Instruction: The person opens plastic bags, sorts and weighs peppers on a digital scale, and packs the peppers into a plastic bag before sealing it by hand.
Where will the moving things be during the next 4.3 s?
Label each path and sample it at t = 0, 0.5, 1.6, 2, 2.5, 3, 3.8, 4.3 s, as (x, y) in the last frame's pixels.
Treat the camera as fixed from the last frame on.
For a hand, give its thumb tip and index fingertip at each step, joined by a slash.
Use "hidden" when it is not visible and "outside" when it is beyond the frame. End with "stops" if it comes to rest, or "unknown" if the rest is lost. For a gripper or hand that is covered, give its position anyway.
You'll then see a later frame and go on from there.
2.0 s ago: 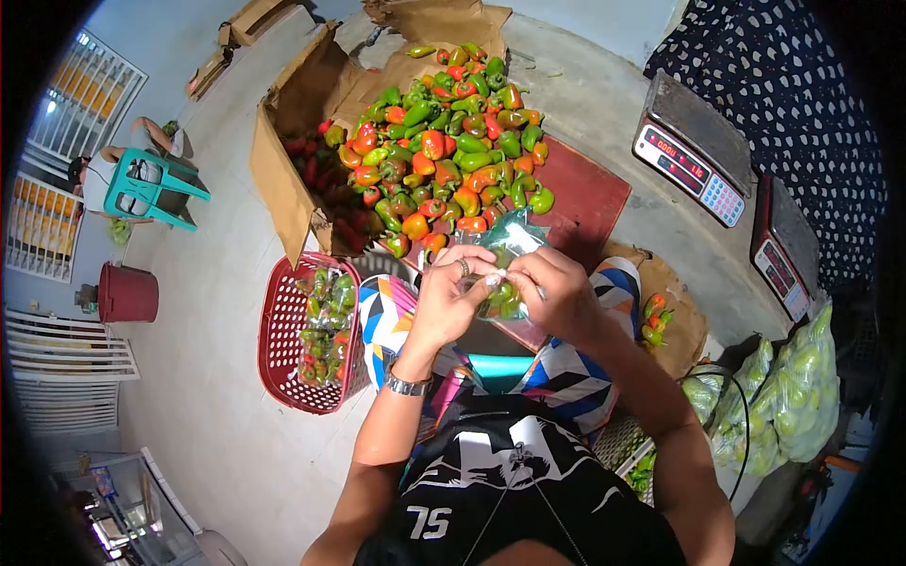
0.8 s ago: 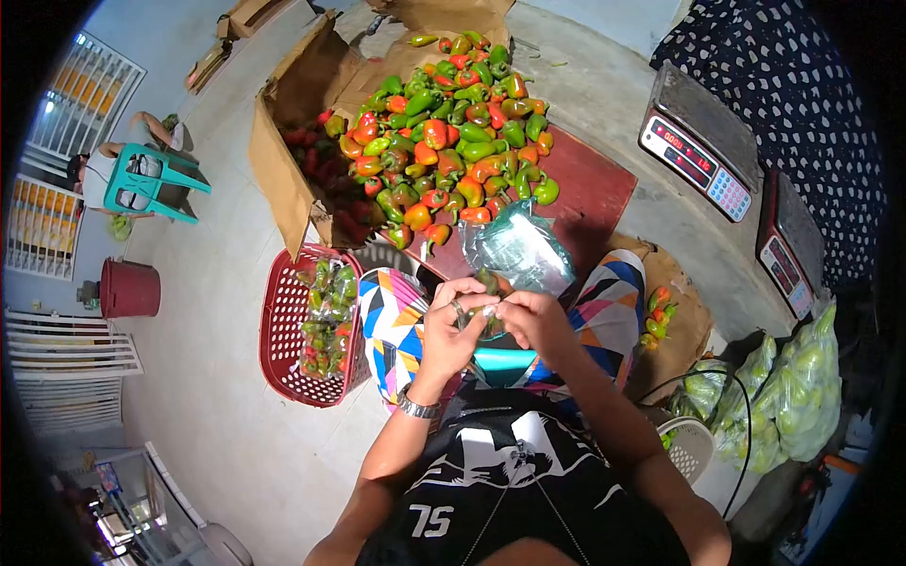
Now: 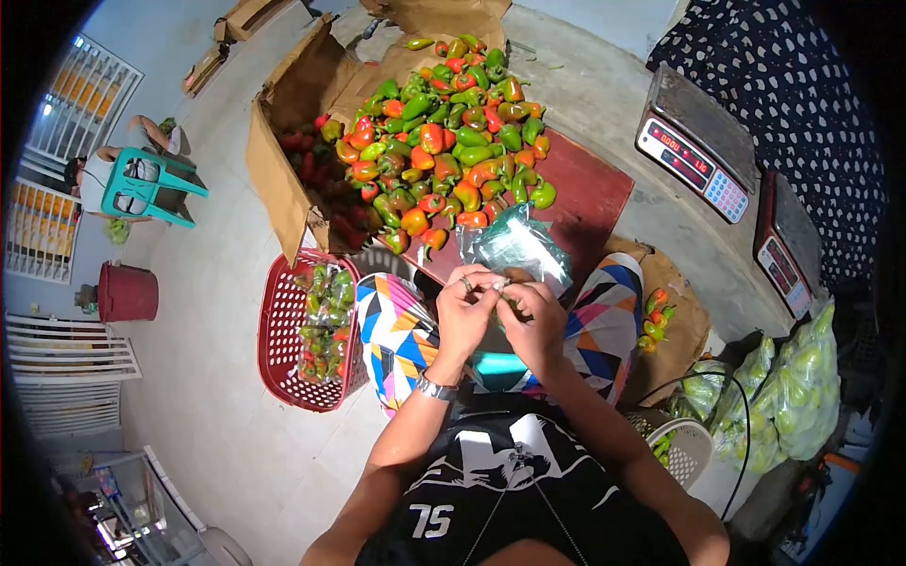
small clear bag of peppers: (503, 294) (509, 287) (505, 298) (502, 313) (500, 301) (499, 282) (510, 269) (519, 266)
left hand: (493, 292)/(497, 279) (503, 281)/(502, 267) (502, 296)/(512, 283) (496, 304)/(504, 293) (499, 299)/(511, 285) (503, 276)/(502, 266) (499, 276)/(498, 270) (501, 283)/(501, 275)
right hand: (499, 304)/(507, 292) (507, 293)/(515, 282) (523, 290)/(527, 299) (517, 312)/(496, 288) (513, 298)/(517, 291) (512, 289)/(515, 275) stops

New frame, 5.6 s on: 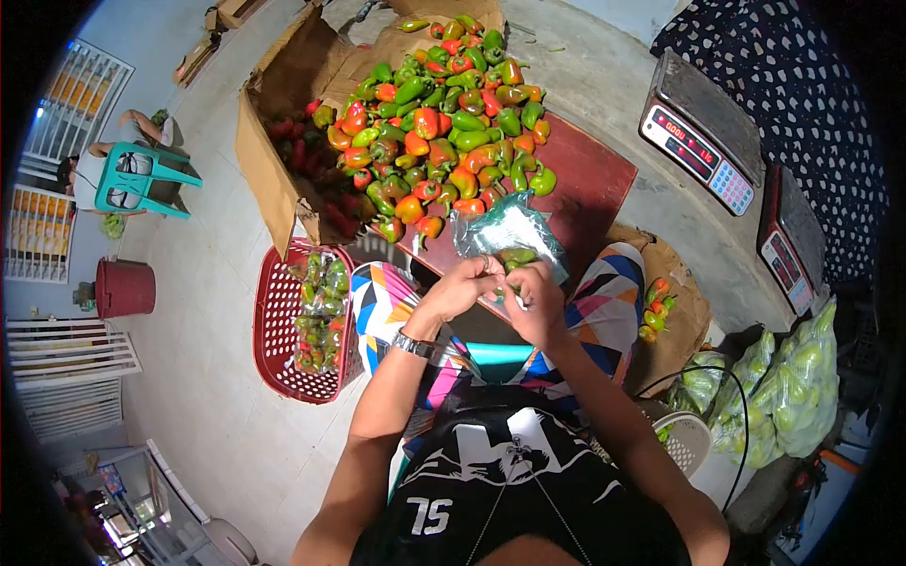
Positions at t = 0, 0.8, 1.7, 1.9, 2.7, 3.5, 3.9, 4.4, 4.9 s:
small clear bag of peppers: (515, 265) (517, 260) (513, 290) (507, 308) (478, 308) (308, 347) (315, 365) stops
clear plastic bag: hidden hidden hidden hidden hidden (510, 256) (509, 268) (523, 282) (519, 283)
left hand: (501, 281)/(503, 280) (502, 272)/(502, 273) (505, 285)/(508, 275) (506, 289)/(508, 279) (490, 305)/(482, 290) (301, 347)/(297, 353) (364, 302)/(357, 296) (501, 265)/(498, 260) (512, 241)/(511, 237)
right hand: (505, 289)/(510, 277) (514, 291)/(515, 280) (513, 274)/(513, 286) (515, 276)/(518, 291) (499, 288)/(506, 301) (527, 295)/(528, 283) (534, 278)/(539, 277) (551, 243)/(554, 265) (546, 231)/(545, 232)

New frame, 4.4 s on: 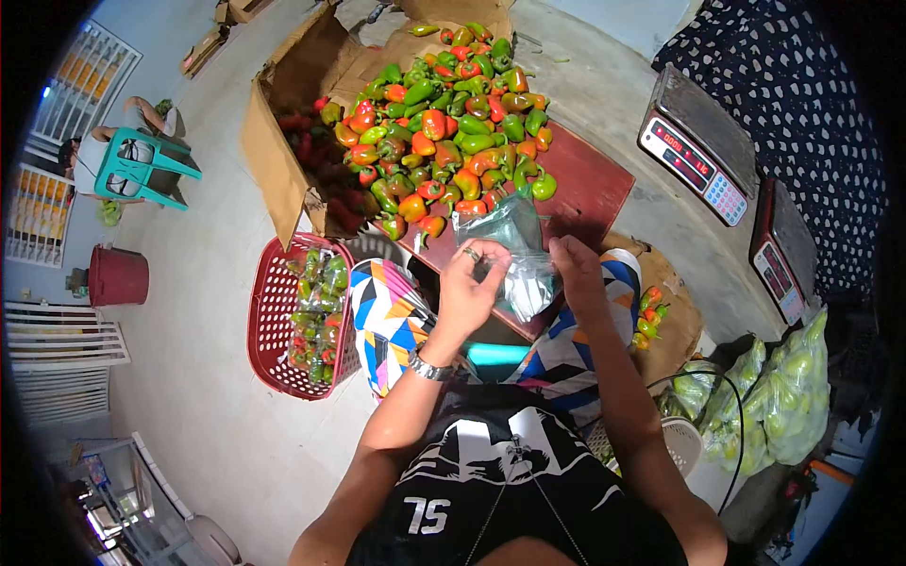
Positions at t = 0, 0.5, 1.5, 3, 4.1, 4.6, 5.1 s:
clear plastic bag: (525, 279) (524, 276) (513, 279) (493, 222) (463, 295) (471, 294) (477, 284)
orange-green pepper: (447, 154) (447, 154) (447, 154) (447, 154) (447, 154) (447, 155) (649, 109)
left hand: (505, 262)/(502, 256) (519, 235)/(518, 231) (521, 256)/(501, 254) (432, 286)/(451, 243) (425, 334)/(437, 278) (435, 330)/(448, 277) (440, 320)/(455, 267)
right hand: (552, 243)/(554, 264) (551, 227)/(550, 229) (518, 259)/(529, 251) (522, 263)/(507, 226) (501, 144)/(486, 145) (437, 170)/(461, 148) (641, 113)/(653, 116)

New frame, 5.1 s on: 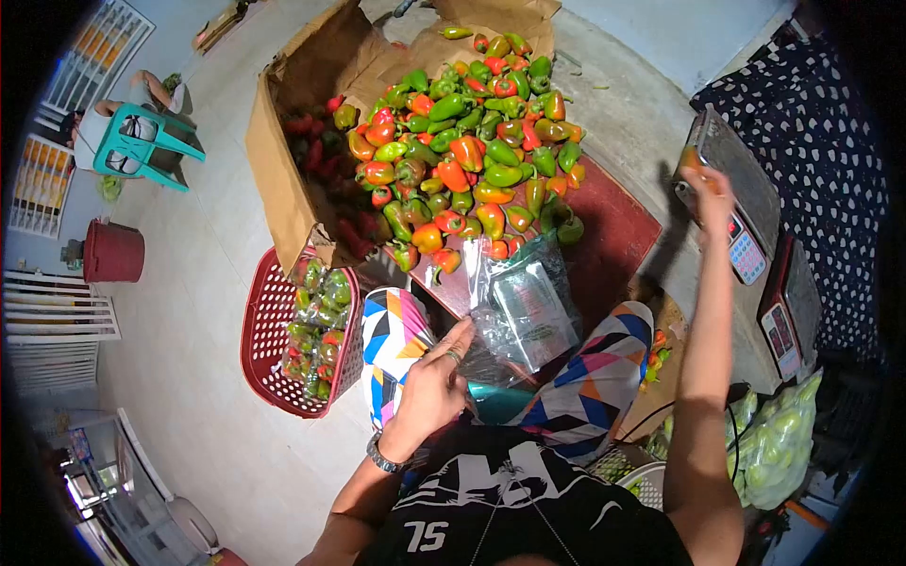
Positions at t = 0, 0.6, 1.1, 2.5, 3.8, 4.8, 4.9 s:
clear plastic bag: (495, 347) (502, 352) (507, 350) (505, 352) (529, 344) stops
orange-green pepper: (692, 163) (740, 172) (733, 166) stops
green pepper: (503, 153) (503, 153) (503, 153) (503, 149) (754, 164) (741, 167) (741, 167)
left hand: (452, 379)/(474, 327) (464, 380)/(487, 327) (469, 380)/(490, 329) (471, 377)/(495, 333) (491, 370)/(514, 324) (484, 374)/(511, 327) (485, 375)/(514, 328)
right hand: (686, 169)/(694, 171) (732, 176)/(754, 178) (765, 190)/(761, 190) (510, 190)/(494, 161) (751, 168)/(758, 163) (773, 168)/(783, 168) (781, 178)/(793, 179)

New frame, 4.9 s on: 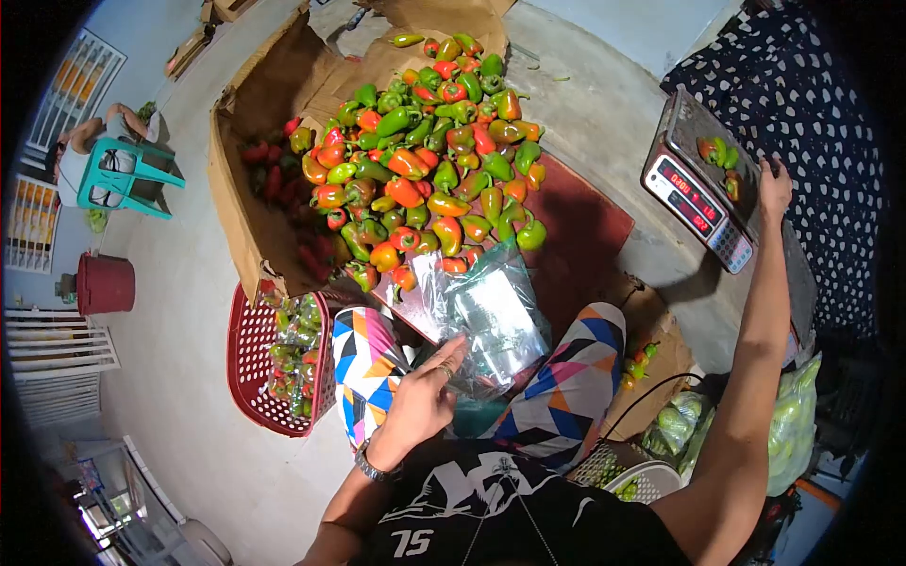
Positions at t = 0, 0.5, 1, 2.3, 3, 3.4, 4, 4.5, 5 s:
green pepper: (731, 157) (731, 157) (731, 157) (763, 138) (429, 210) stops
glossy green pepper: (497, 166) (497, 166) (497, 166) (497, 166) (511, 157) (739, 164) (750, 192) (749, 201) (749, 201)
right hand: (763, 157)/(777, 158) (762, 166)/(777, 171) (748, 153)/(767, 156) (750, 123)/(763, 129) (515, 149)/(521, 143) (741, 159)/(736, 157) (744, 198)/(754, 196) (766, 225)/(776, 225) (770, 236)/(779, 238)

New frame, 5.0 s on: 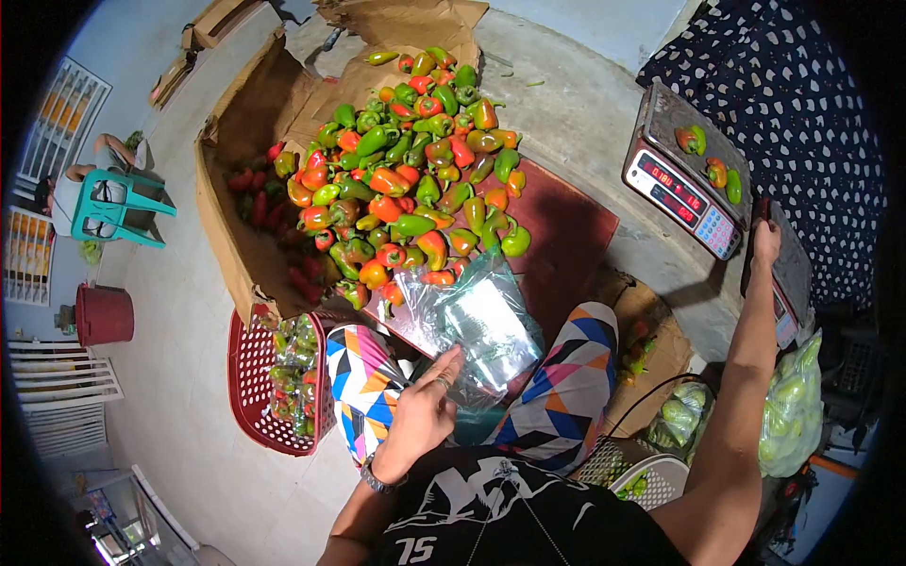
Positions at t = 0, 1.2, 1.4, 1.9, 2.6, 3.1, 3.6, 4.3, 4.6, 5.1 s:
clear plastic bag: (477, 378) (489, 292) (476, 273) (472, 288) (528, 279) (476, 242) (486, 266) (447, 269) (440, 281) (466, 303)
orange-green pepper: (685, 140) (685, 140) (685, 140) (685, 140) (685, 138) (684, 137) (517, 281) hidden hidden hidden
orange-red pepper: (716, 173) (634, 324) (558, 328) (478, 316) (514, 301) hidden hidden (472, 310) (452, 321) hidden
green pepper: (698, 139) (698, 139) (698, 139) (698, 139) (698, 139) (650, 164) (478, 259) hidden hidden hidden
glossy green pepper: (733, 185) (574, 307) (502, 308) (467, 278) (516, 260) hidden hidden (457, 310) (451, 323) (461, 329)
left hand: (442, 404)/(460, 356) (461, 336)/(480, 255) (460, 333)/(473, 251) (451, 320)/(462, 246) (464, 328)/(509, 224) (426, 299)/(452, 192) (442, 306)/(456, 197) (372, 263)/(329, 253) (398, 241)/(336, 251) (522, 240)/(455, 240)
right hand: (758, 219)/(767, 220) (661, 290)/(609, 303) (580, 308)/(520, 303) (478, 308)/(470, 281) (672, 151)/(650, 139) (670, 134)/(686, 123) (537, 248)/(472, 222) (521, 248)/(516, 232) (554, 210)/(549, 197) (427, 301)/(431, 183)

